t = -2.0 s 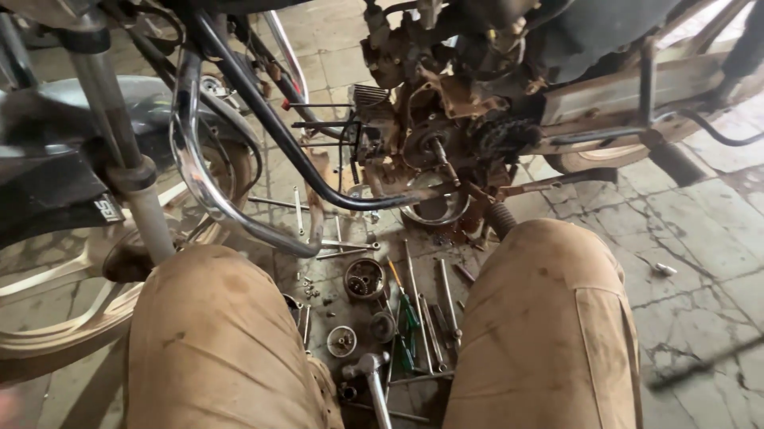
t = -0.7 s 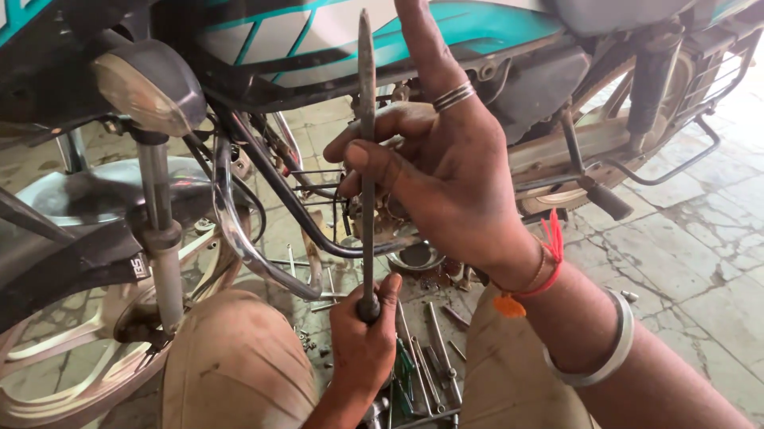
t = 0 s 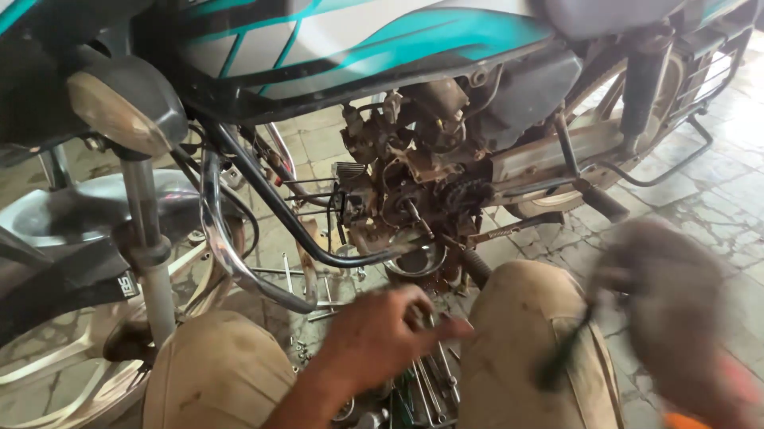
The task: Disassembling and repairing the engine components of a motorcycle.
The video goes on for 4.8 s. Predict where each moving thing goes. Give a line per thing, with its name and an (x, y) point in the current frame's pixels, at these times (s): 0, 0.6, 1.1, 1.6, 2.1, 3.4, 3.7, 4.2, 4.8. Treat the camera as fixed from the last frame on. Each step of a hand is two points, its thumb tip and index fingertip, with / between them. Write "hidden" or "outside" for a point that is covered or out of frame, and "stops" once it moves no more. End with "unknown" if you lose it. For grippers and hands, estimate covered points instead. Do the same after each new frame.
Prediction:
green-handled screwdriver: (389, 387) (389, 387) (389, 387) (389, 387) hidden (392, 252) (401, 281) (401, 387) hidden
left hand: (458, 324)/(422, 312) (372, 275)/(364, 282) (315, 345)/(292, 331) (279, 228)/(277, 238) (280, 218)/(278, 220) (266, 202)/(269, 203) (211, 268)/(228, 267) unknown

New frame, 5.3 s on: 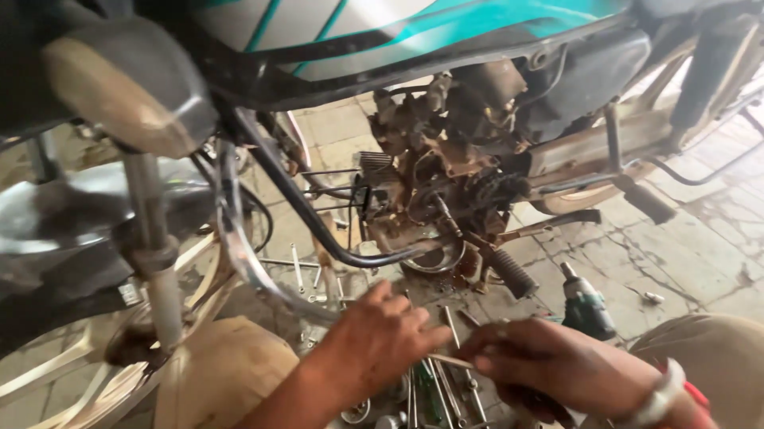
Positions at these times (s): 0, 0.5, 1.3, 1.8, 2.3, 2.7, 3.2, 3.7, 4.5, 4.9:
long steel screwdriver with dark handle: (477, 367) (460, 267) (438, 257) (435, 260) (445, 256) (439, 253) (450, 252) (434, 249) (439, 252) (429, 257)
left hand: (419, 331)/(435, 328) (429, 238)/(430, 232) (422, 230)/(433, 243) (350, 372)/(348, 348) (317, 202)/(328, 189) (362, 202)/(346, 160) (379, 193)/(368, 148) (381, 196)/(373, 166) stops
right hand: (479, 358)/(457, 359) (474, 277)/(455, 278) (445, 262)/(427, 264) (439, 267)/(424, 264) (450, 259)/(430, 255) (441, 258)/(429, 251) (458, 256)/(458, 259) (439, 255)/(424, 247) (443, 257)/(429, 254) (433, 265)/(421, 261)

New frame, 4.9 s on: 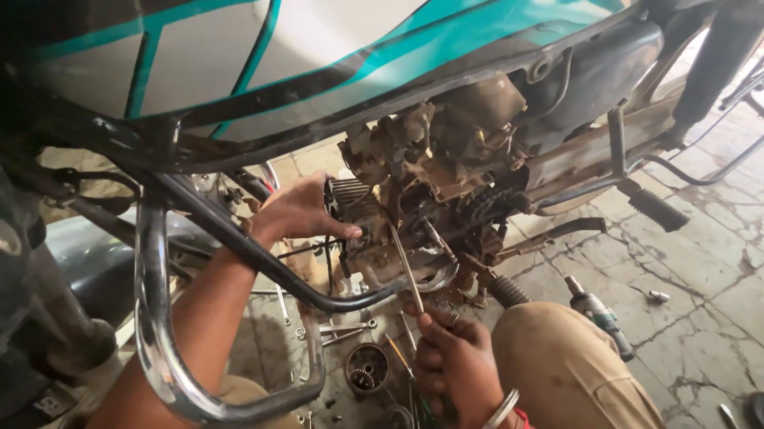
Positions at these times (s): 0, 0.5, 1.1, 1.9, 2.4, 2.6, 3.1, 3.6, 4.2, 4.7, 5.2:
long steel screwdriver with dark handle: (419, 306) (437, 298) (415, 302) (442, 312) (430, 334) (432, 325) (440, 320) (445, 312) (432, 317) (437, 303) (426, 310)
left hand: (356, 237)/(344, 195) (357, 234)/(354, 204) (354, 235)/(341, 197) (359, 237)/(339, 194) (359, 235)/(336, 187) (359, 235)/(334, 187) (359, 236)/(329, 189) (359, 234)/(333, 185) (358, 233)/(341, 188) (355, 233)/(338, 190) (359, 232)/(350, 189)
right hand: (426, 318)/(410, 310) (443, 305)/(421, 298) (419, 314)/(404, 307) (449, 324)/(429, 313) (440, 349)/(426, 337) (438, 338)/(430, 331) (446, 328)/(431, 320) (453, 319)/(435, 313) (441, 319)/(438, 314) (449, 313)/(443, 305) (432, 320)/(428, 315)

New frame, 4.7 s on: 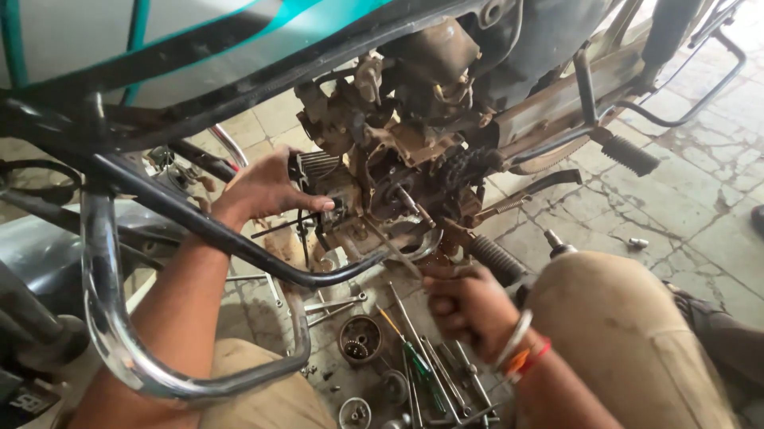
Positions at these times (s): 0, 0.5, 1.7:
long steel screwdriver with dark handle: (418, 274) (407, 282) (417, 291)
right hand: (430, 283)/(424, 275) (413, 291)/(410, 287) (426, 299)/(421, 291)

